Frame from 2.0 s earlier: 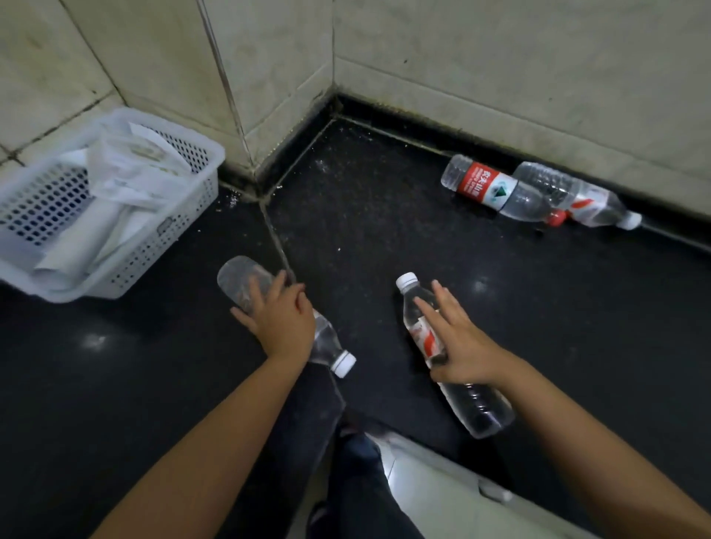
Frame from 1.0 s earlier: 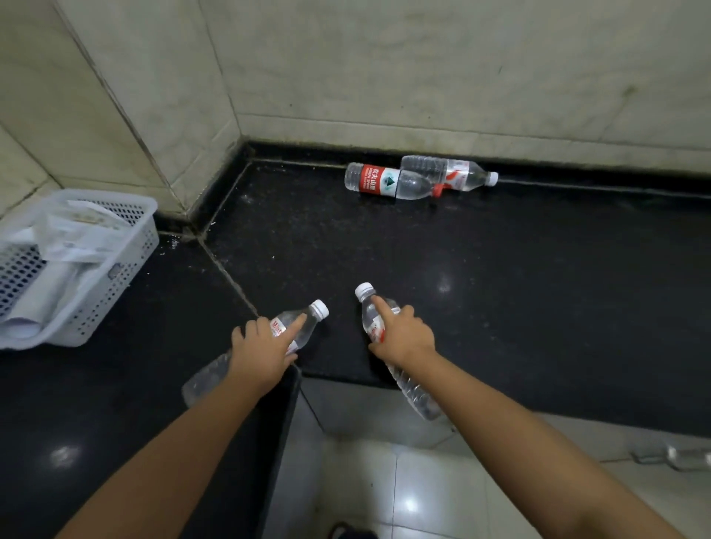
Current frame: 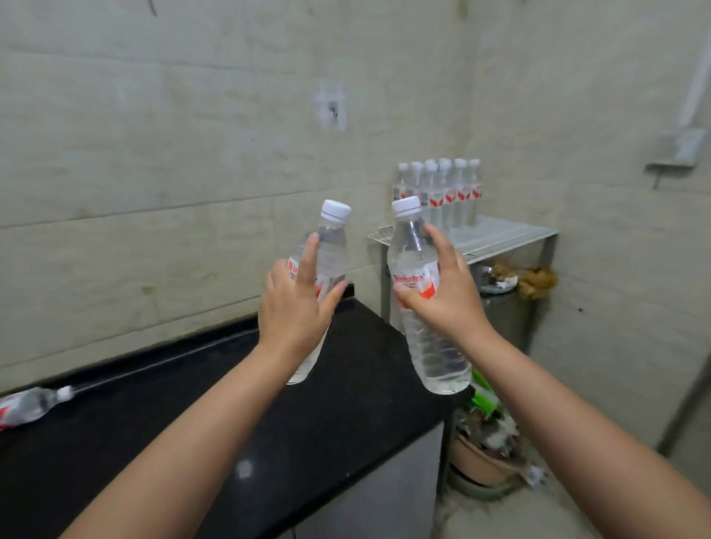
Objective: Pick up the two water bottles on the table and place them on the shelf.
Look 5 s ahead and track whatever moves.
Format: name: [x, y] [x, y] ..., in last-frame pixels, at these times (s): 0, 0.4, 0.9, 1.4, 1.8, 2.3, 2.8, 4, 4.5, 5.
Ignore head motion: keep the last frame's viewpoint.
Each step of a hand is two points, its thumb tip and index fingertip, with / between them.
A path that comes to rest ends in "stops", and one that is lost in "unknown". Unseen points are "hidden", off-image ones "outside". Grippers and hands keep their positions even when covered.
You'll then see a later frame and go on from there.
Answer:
clear water bottle with white cap: [313, 295] [405, 199] [449, 192] [460, 196] [466, 196] [459, 200] [461, 200] [464, 195] stops
clear water bottle with white cap: [427, 298] [466, 197] [477, 188] [479, 195] [490, 190] [489, 193] [486, 194] [476, 192] [477, 192] [480, 187]
left hand: [344, 282]/[319, 235] [420, 193]/[403, 160] [451, 188]/[431, 169] [461, 194]/[447, 178] [456, 169]/[434, 165] [449, 173]/[438, 166] [447, 179]/[442, 165] [455, 168]/[442, 163] [458, 169]/[443, 163] [407, 189]/[398, 179]
right hand: [396, 282]/[420, 219] [447, 190]/[466, 151] [462, 184]/[481, 159] [462, 193]/[471, 175] [483, 162]/[475, 159] [475, 172]/[462, 169] [469, 174]/[461, 171] [460, 172]/[451, 165] [460, 171]/[452, 160] [436, 176]/[426, 178]

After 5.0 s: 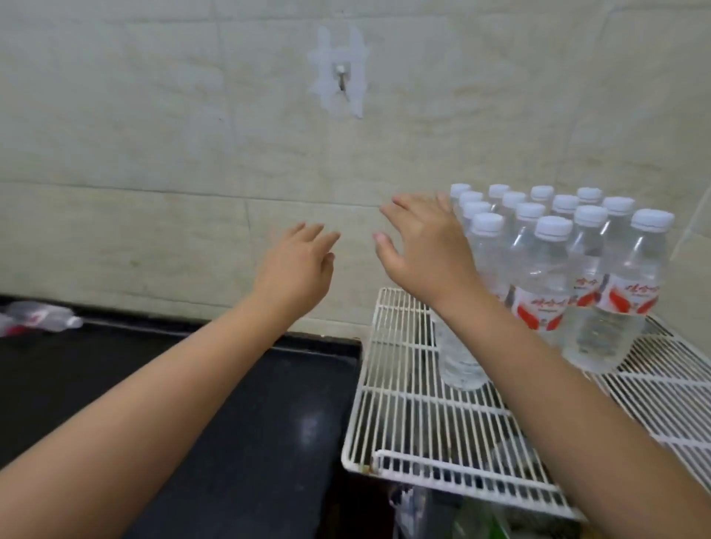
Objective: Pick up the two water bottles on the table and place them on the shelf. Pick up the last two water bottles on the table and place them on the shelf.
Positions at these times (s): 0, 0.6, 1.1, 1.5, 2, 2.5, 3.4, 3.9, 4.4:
water bottle with red cap and red label: [6, 326] [6, 326] [6, 326] [6, 326] [2, 338] [11, 342] outside outside outside
clear water bottle with white cap: [40, 317] [40, 317] [40, 317] [40, 317] [35, 322] [51, 331] outside outside outside
left hand: [328, 247]/[333, 221] outside outside outside outside outside outside outside outside
right hand: [378, 239]/[384, 235] outside outside outside [3, 321]/[22, 313] [22, 330]/[41, 316] outside outside outside

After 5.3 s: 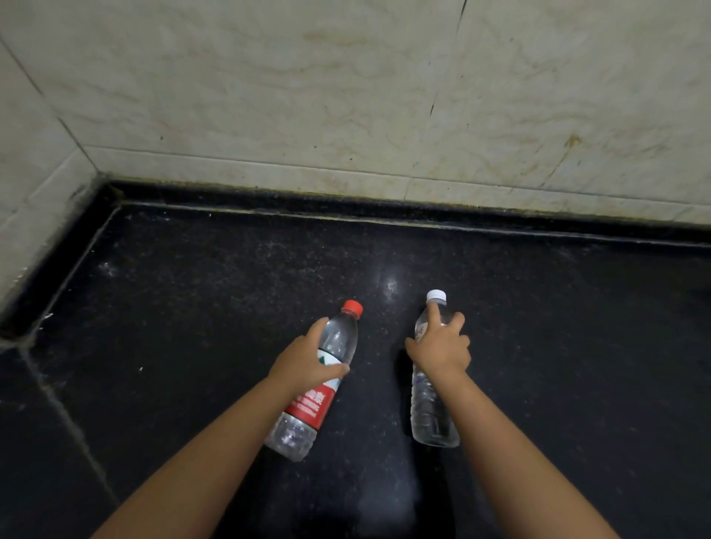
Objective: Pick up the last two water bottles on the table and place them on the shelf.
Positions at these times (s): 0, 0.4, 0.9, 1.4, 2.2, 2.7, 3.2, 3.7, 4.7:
water bottle with red cap and red label: [319, 380] [329, 381] [559, 411] outside outside outside outside outside outside
clear water bottle with white cap: [435, 370] [444, 379] outside outside outside outside outside outside outside
left hand: [347, 370]/[327, 316] [359, 366]/[336, 311] [607, 386]/[572, 323] outside outside outside outside outside outside
right hand: [409, 340]/[433, 302] [418, 345]/[442, 309] [666, 429]/outside unknown

